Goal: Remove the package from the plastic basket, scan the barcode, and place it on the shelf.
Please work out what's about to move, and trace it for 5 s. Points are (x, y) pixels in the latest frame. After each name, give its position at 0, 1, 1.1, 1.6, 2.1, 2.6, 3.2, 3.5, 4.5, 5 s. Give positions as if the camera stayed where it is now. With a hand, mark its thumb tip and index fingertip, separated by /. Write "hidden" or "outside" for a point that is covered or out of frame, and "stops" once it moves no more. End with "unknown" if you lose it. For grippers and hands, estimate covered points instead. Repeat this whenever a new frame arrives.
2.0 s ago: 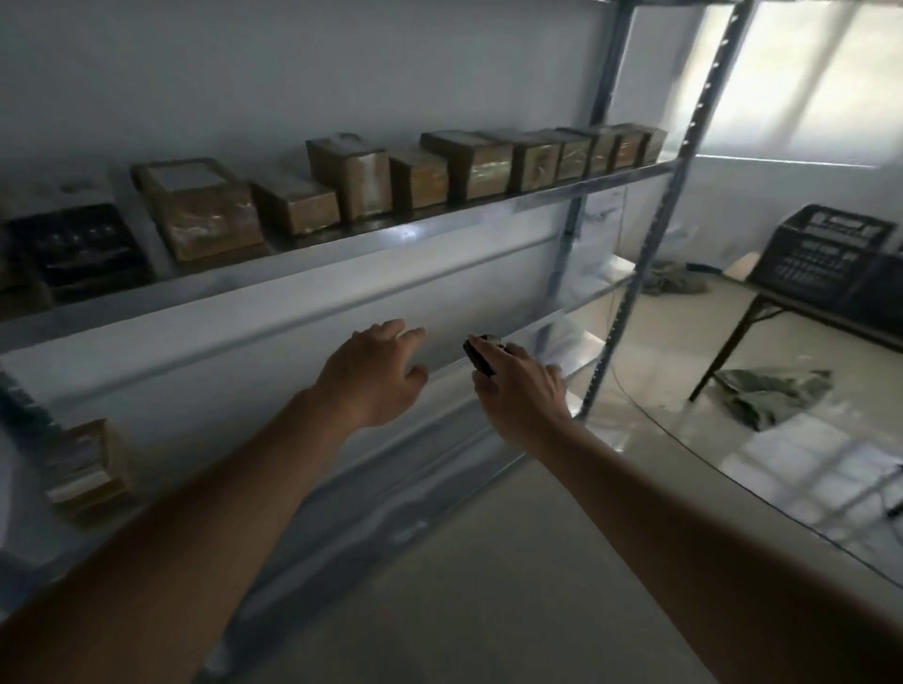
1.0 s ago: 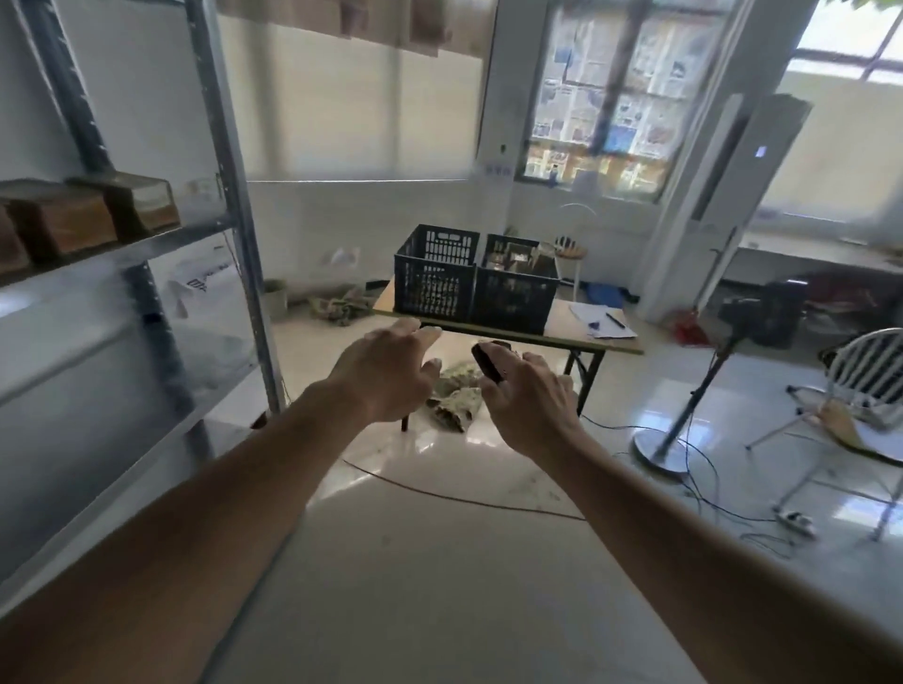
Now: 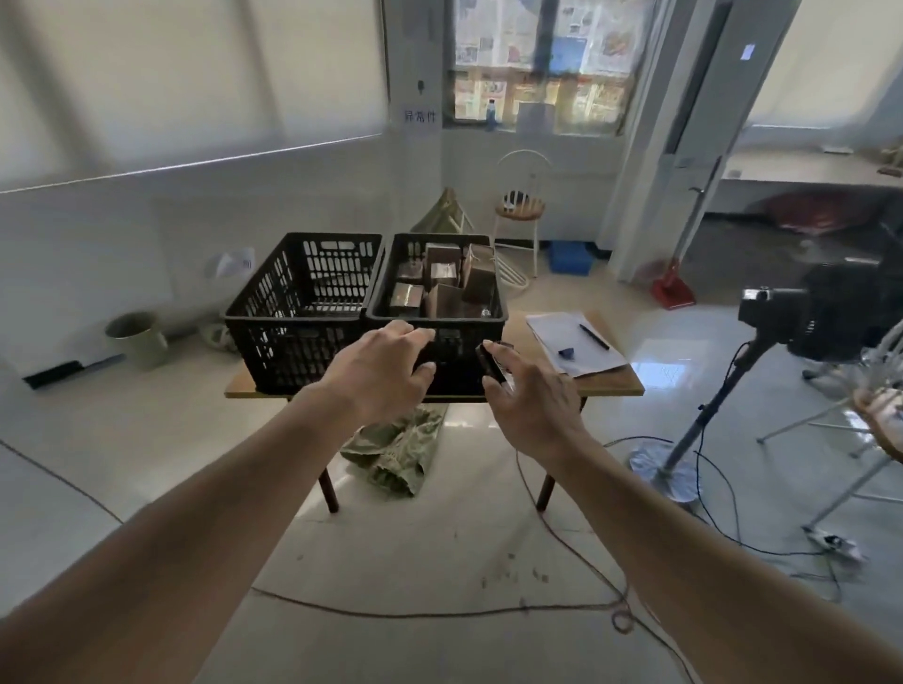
black handheld barcode scanner: (492, 364) (489, 277) (491, 273) (487, 278) (481, 269) (470, 245) (452, 228) (437, 224) (424, 161) (399, 144)
wide cardboard box labeled 134: (443, 300) (443, 300) (451, 306) (446, 314) (438, 288) (436, 255) (418, 209) (407, 197) (382, 186) (367, 177)
left hand: (436, 361)/(430, 324) (458, 298)/(457, 280) (463, 302)/(460, 279) (465, 312)/(447, 283) (448, 276)/(409, 251) (428, 232)/(408, 220) (400, 207)/(401, 179) (387, 196)/(389, 166) (348, 157)/(351, 142) (334, 152)/(317, 143)
right hand: (487, 371)/(489, 335) (486, 279)/(487, 263) (488, 275)/(488, 260) (484, 280)/(482, 265) (480, 270)/(475, 256) (467, 241)/(459, 231) (447, 226)/(436, 216) (434, 224)/(422, 215) (415, 158)/(422, 141) (397, 145)/(396, 125)

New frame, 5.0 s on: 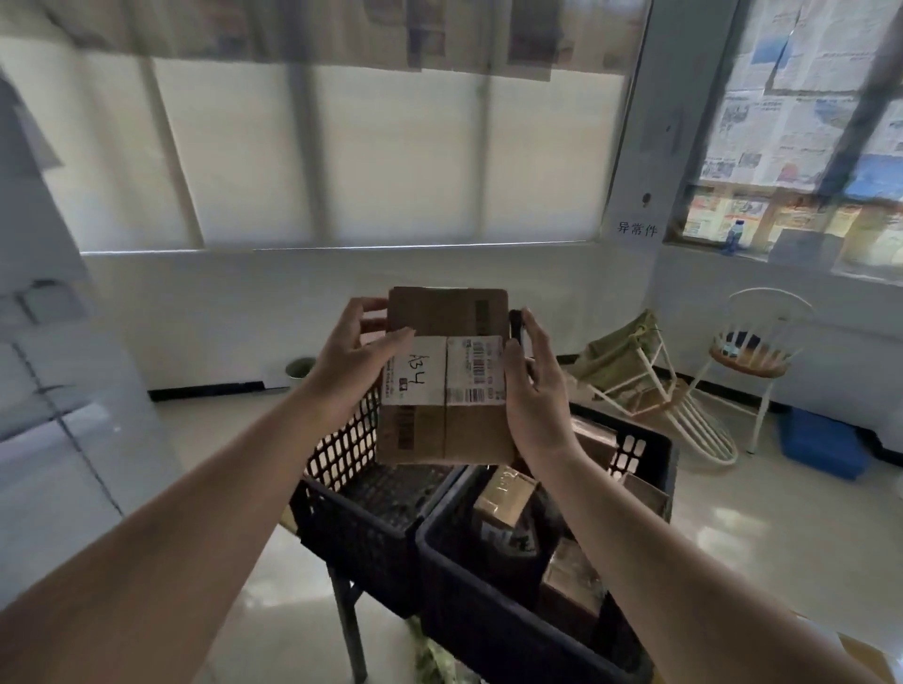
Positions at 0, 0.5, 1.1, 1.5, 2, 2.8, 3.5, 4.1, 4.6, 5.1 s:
black handheld barcode scanner: (516, 336) (363, 367) outside hidden hidden hidden hidden hidden hidden hidden
wide cardboard box labeled 134: (446, 375) (262, 435) hidden hidden hidden hidden hidden hidden hidden hidden
left hand: (408, 331)/(396, 310) (218, 429)/(134, 329) unknown
right hand: (509, 339)/(521, 305) (346, 374)/(362, 319) unknown

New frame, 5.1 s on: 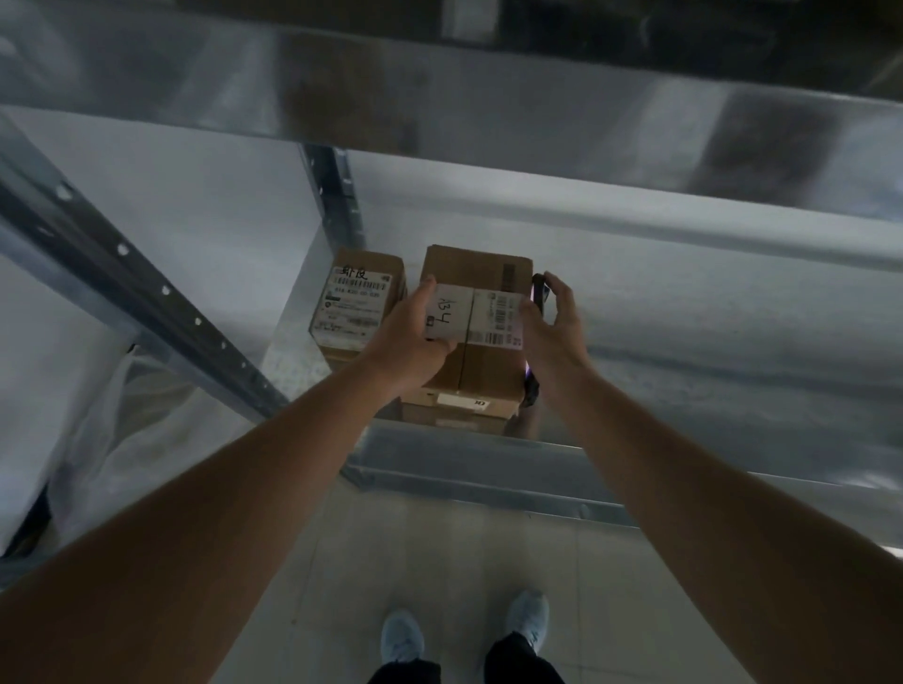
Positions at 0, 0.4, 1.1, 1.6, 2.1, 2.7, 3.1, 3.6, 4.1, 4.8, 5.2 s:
black handheld barcode scanner: (538, 313) (543, 313) (720, 373) outside hidden hidden hidden hidden hidden hidden hidden
wide cardboard box labeled 134: (471, 330) (467, 325) (456, 309) (456, 309) hidden hidden hidden hidden hidden hidden hidden
left hand: (449, 344)/(429, 276) (446, 337)/(440, 270) (630, 404)/(629, 317) outside unknown
right hand: (526, 299)/(543, 275) (540, 277)/(546, 259) (726, 387)/(723, 323) outside unknown

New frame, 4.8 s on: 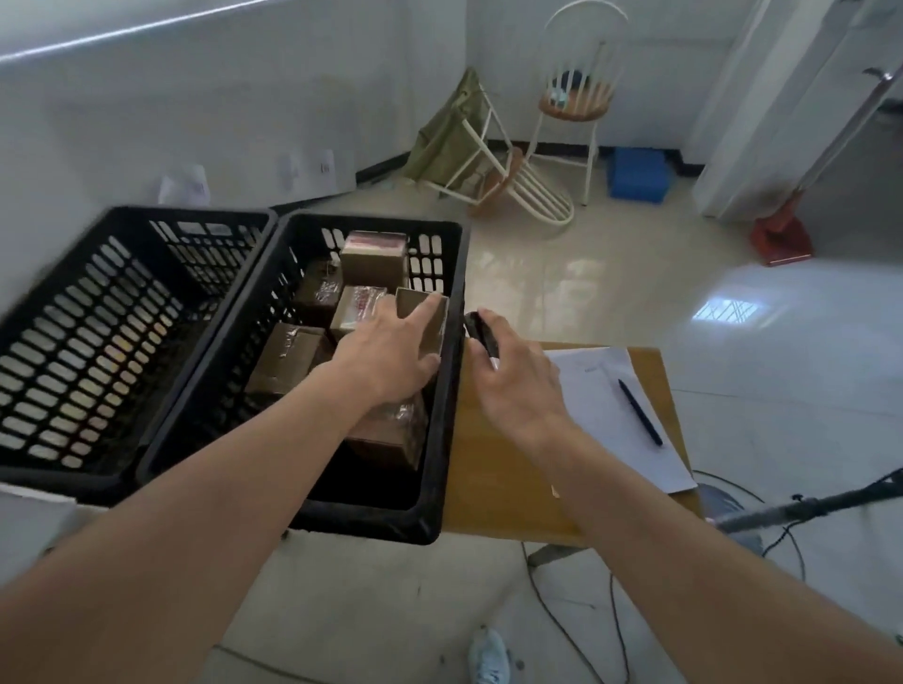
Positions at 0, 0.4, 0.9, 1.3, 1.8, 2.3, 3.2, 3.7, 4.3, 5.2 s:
black handheld barcode scanner: (480, 334) (489, 324) (448, 320) (381, 317) (302, 310) (249, 322) (205, 355) (193, 362) (201, 369) (349, 258)
narrow cardboard box labeled 7786: (422, 317) (410, 322) (380, 323) (335, 301) (261, 260) (225, 259) (210, 257) (208, 259) (205, 262) (235, 201)
left hand: (440, 356)/(436, 288) (437, 347)/(418, 284) (376, 291)/(358, 269) (291, 271)/(284, 246) (170, 227)/(184, 196) (112, 219)/(118, 197) (103, 221)/(102, 196) (101, 226)/(104, 200) (103, 230)/(104, 208) (120, 240)/(88, 166)
right hand: (473, 334)/(484, 304) (482, 321)/(490, 296) (437, 306)/(443, 290) (368, 311)/(365, 288) (287, 312)/(290, 287) (229, 325)/(244, 300) (179, 359)/(194, 328) (168, 368)/(183, 332) (179, 377)/(193, 344) (324, 246)/(346, 217)

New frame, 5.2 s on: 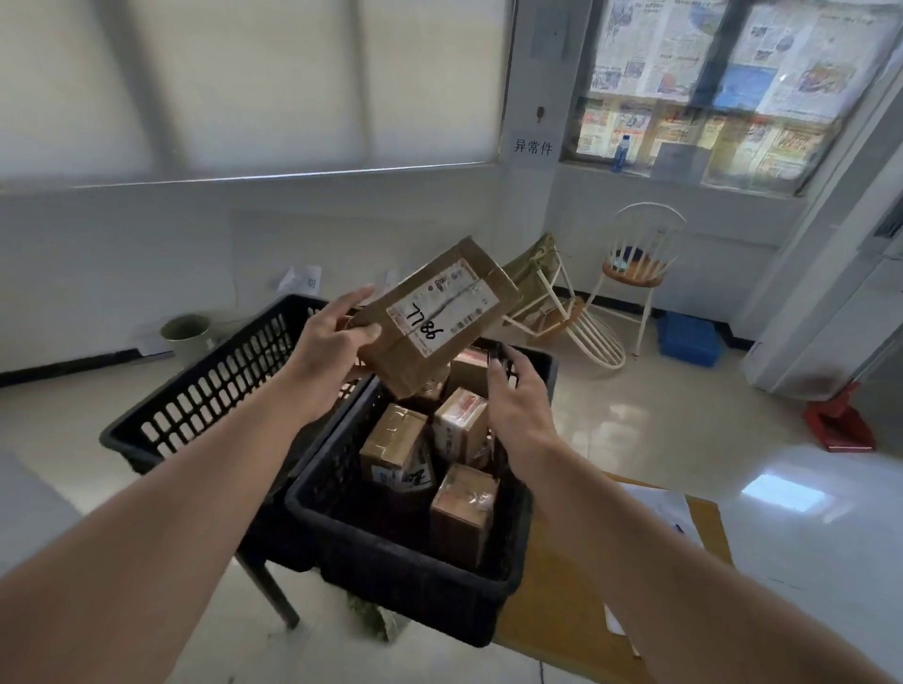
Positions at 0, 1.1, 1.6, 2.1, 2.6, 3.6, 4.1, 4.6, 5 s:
black handheld barcode scanner: (505, 367) outside hidden hidden hidden hidden hidden hidden hidden
narrow cardboard box labeled 7786: (435, 316) outside hidden hidden hidden hidden hidden hidden hidden
right hand: (496, 356)/(506, 340) outside unknown

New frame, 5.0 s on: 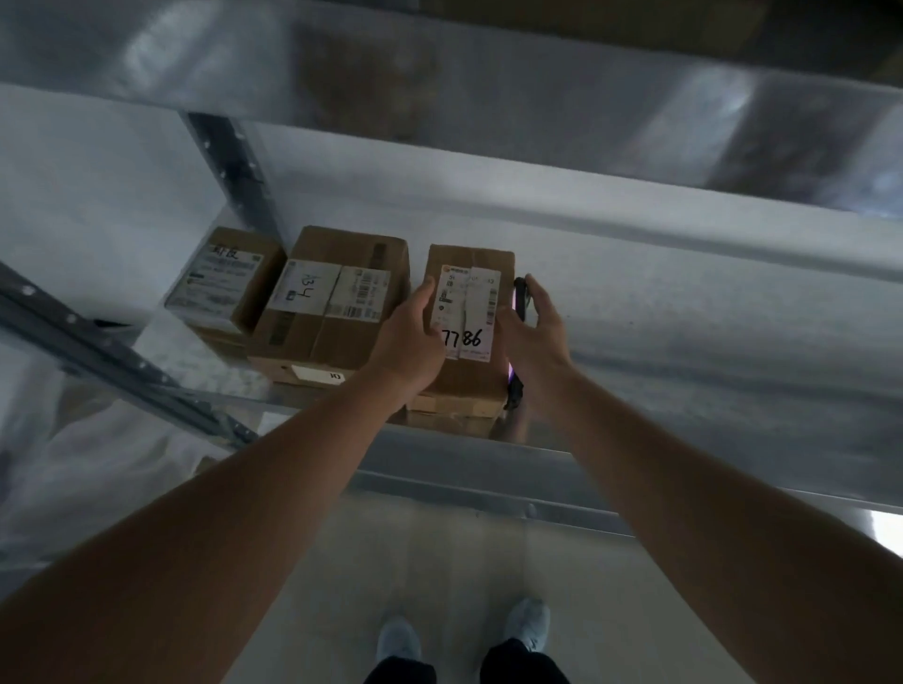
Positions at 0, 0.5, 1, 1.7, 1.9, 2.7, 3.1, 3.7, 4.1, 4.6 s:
black handheld barcode scanner: (518, 324) (531, 336) (682, 367) hidden hidden hidden hidden hidden hidden hidden
narrow cardboard box labeled 7786: (463, 330) (464, 325) (461, 305) (461, 305) (461, 305) hidden hidden hidden hidden hidden
left hand: (434, 326)/(426, 276) (451, 321)/(460, 269) (603, 372)/(599, 306) unknown
right hand: (500, 301)/(530, 275) (535, 292)/(540, 270) (678, 372)/(678, 318) unknown

